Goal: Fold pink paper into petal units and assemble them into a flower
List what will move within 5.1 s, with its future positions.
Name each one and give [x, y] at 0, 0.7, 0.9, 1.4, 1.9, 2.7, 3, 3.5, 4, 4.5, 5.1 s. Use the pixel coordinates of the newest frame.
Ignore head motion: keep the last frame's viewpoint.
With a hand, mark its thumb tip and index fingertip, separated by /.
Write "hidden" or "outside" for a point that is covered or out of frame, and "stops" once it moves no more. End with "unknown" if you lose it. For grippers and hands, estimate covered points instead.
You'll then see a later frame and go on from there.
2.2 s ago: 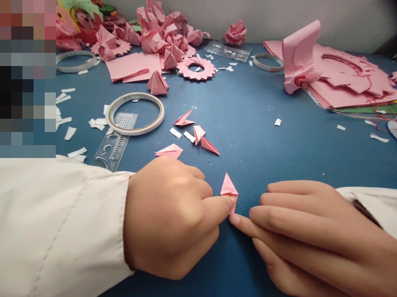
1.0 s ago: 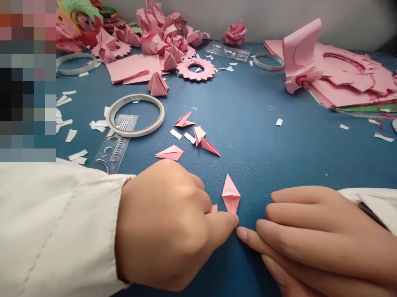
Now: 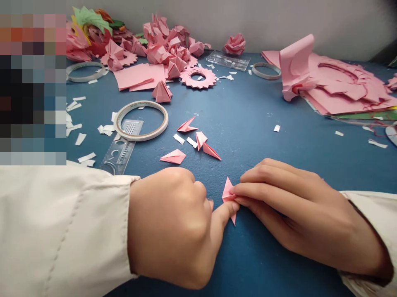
pink diamond-folded paper petal: [230, 198] [257, 220] [256, 208] [254, 212] [261, 211] [259, 216] [250, 201] [250, 198] [250, 207] [247, 207] [248, 212]
left hand: [220, 210]/[221, 206] [229, 193]/[243, 195] [237, 210]/[227, 219] [250, 217]/[229, 233] [235, 201]/[230, 221] unknown
right hand: [237, 190]/[230, 203] [248, 208]/[239, 209] [240, 251]/[242, 218] [284, 216]/[243, 228] [251, 201]/[239, 212] [280, 239]/[235, 213] [250, 220]/[230, 211] [234, 195]/[252, 215] [225, 202]/[239, 208] unknown

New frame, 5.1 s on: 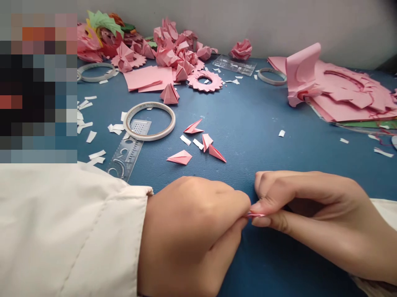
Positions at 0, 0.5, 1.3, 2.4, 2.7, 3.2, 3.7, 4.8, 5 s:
pink diamond-folded paper petal: [255, 214] [254, 210] [259, 199] [259, 203] [257, 203] [258, 201] [267, 190] [250, 178] [248, 176]
left hand: [224, 208]/[224, 237] [235, 209]/[218, 237] [240, 192]/[227, 217] [251, 205]/[237, 234] [248, 207]/[241, 237] [264, 207]/[250, 236] [240, 209]/[246, 231] [259, 199]/[226, 183] [282, 192]/[223, 181]
right hand: [228, 209]/[251, 229] [227, 233]/[265, 228] [240, 213]/[271, 239] [245, 206]/[264, 235] [250, 213]/[255, 229] [254, 204]/[256, 225] unknown

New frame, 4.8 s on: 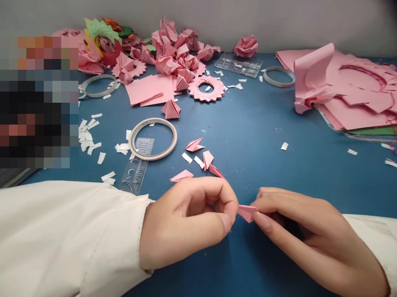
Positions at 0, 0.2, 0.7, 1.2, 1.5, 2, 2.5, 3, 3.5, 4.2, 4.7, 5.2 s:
pink diamond-folded paper petal: [247, 212] [245, 210] [245, 210] [244, 210] [245, 210] [263, 210] [266, 216] [261, 223] [260, 223] [262, 229] [261, 229] [257, 229]
left hand: [251, 247]/[224, 228] [271, 245]/[221, 224] [256, 235]/[221, 224] [277, 230]/[219, 224] [293, 243]/[225, 231] [253, 216]/[253, 237] [253, 220]/[254, 238] [272, 251]/[252, 264] [285, 249]/[258, 267] [281, 245]/[255, 262] [286, 248]/[259, 264] [268, 233]/[244, 247]
right hand: [248, 206]/[245, 226] [249, 207]/[243, 226] [249, 207]/[244, 225] [248, 208]/[245, 227] [250, 208]/[244, 227] [267, 201]/[262, 228] [250, 210]/[259, 240] [255, 212]/[279, 251] [254, 210]/[278, 249] [258, 217]/[279, 256] [255, 218]/[273, 257] [254, 220]/[276, 259]

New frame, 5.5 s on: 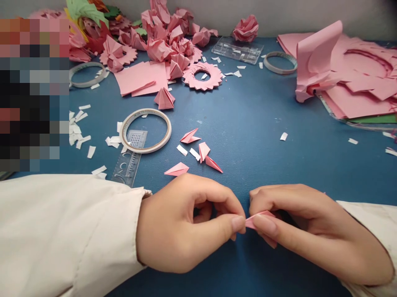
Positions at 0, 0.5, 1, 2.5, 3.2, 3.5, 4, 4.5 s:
pink diamond-folded paper petal: [254, 220] [215, 176] [214, 175] [214, 175] [228, 194] [232, 189] stops
flat pink kite-shaped paper petal: [177, 169] hidden hidden [208, 194] [215, 201] [219, 205] [238, 225] [239, 223]
pink paper petal with white tape: [203, 150] [203, 150] [202, 150] [220, 171] stops
narrow pointed pink paper petal: [213, 164] [213, 164] hidden [221, 180] [224, 179] stops
left hand: [256, 232]/[235, 241] [218, 185]/[211, 158] [212, 197]/[218, 152] [209, 180]/[212, 190] [201, 183]/[201, 206] [206, 185]/[235, 184] [217, 206]/[257, 174] [216, 205]/[259, 182]
right hand: [248, 212]/[274, 247] [254, 193]/[271, 225] [253, 205]/[236, 219] [239, 199]/[226, 191] [238, 192]/[225, 190] [245, 198]/[228, 189] [241, 217]/[222, 209] [239, 208]/[228, 205]

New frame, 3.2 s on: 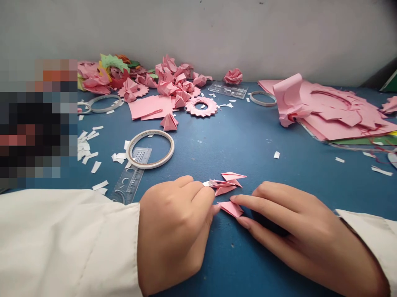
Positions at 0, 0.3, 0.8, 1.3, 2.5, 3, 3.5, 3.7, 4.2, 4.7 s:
flat pink kite-shaped paper petal: [219, 210] [223, 213] [245, 237] [245, 236] [245, 233] [248, 239] [251, 247] [252, 254] [245, 241] [241, 237]
left hand: [204, 195]/[205, 222] [209, 196]/[237, 194] [221, 221]/[258, 184] [220, 219]/[260, 191] [237, 225]/[238, 247] [238, 232]/[231, 250] [231, 233]/[231, 261] [234, 233]/[226, 262] [228, 230]/[233, 253] [226, 224]/[236, 254]
right hand: [241, 205]/[228, 206] [250, 213]/[231, 202] [248, 235]/[226, 225] [245, 225]/[232, 220] [251, 227]/[241, 227] [249, 230]/[240, 231] [242, 237]/[237, 235] [243, 244]/[238, 245] [259, 228]/[245, 243] [245, 256]/[231, 245]

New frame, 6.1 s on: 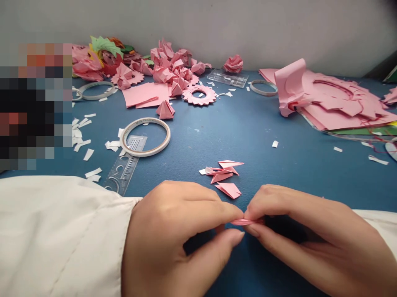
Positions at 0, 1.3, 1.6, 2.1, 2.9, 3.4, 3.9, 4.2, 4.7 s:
pink diamond-folded paper petal: [230, 190] [230, 190] [230, 190] [230, 190] [223, 186] [249, 169] stops
flat pink kite-shaped paper petal: [243, 222] [251, 234] [249, 236] [250, 250] [230, 223] [240, 194] [237, 208] stops
narrow pointed pink paper petal: [222, 177] [222, 177] [222, 177] [222, 177] [230, 174] [222, 182] [268, 253] [258, 228] [258, 221]
left hand: [227, 214]/[245, 228] [240, 228]/[227, 246] [231, 230]/[226, 248] [232, 250]/[216, 265] [206, 177]/[215, 184] [214, 183]/[214, 189] [258, 257]/[237, 270] [246, 235]/[237, 244] [240, 232]/[233, 246]
right hand: [233, 237]/[245, 222] [232, 240]/[239, 238] [235, 271]/[242, 240] [244, 233]/[270, 271] [223, 232]/[230, 218] [248, 191]/[241, 199] [250, 236]/[239, 240] [245, 238]/[252, 232] [259, 219]/[237, 217]

